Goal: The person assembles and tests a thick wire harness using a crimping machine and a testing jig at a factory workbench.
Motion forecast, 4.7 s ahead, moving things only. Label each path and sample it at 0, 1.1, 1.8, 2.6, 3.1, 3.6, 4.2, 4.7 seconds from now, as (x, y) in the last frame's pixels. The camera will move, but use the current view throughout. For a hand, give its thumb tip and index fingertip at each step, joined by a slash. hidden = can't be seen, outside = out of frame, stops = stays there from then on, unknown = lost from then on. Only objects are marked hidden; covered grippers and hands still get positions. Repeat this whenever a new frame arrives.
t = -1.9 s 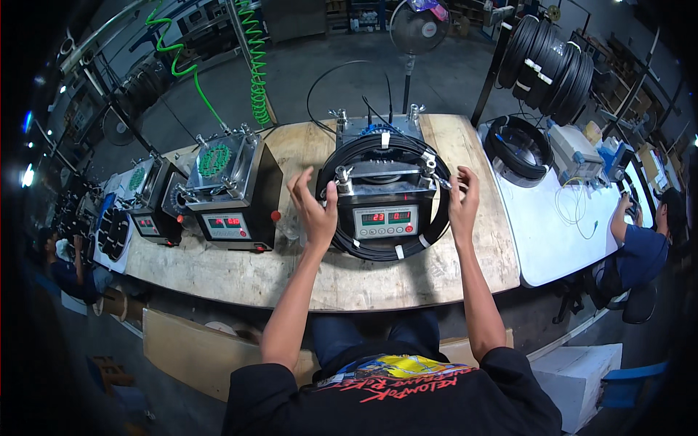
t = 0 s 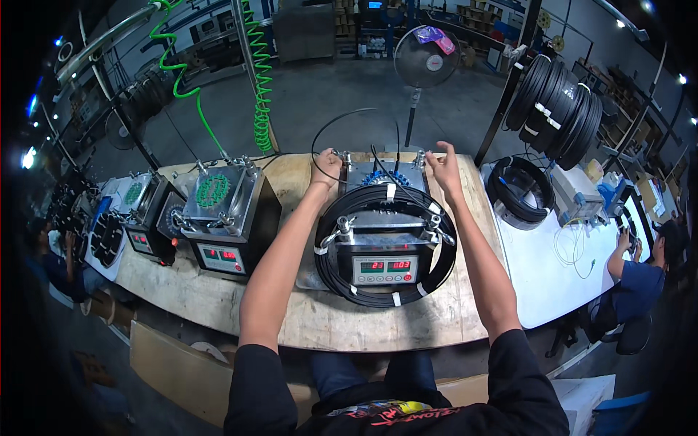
left hand: (342, 155)/(339, 150) (315, 213)/(320, 202) (310, 243)/(331, 256) (346, 274)/(319, 269) (335, 267)/(316, 263) (317, 209)/(328, 228) (318, 213)/(327, 234) (327, 247)/(325, 249)
right hand: (431, 151)/(435, 148) (460, 212)/(450, 205) (465, 243)/(453, 238) (421, 283)/(428, 272) (437, 275)/(431, 274) (458, 207)/(448, 224) (457, 211)/(443, 223) (451, 241)/(454, 235)

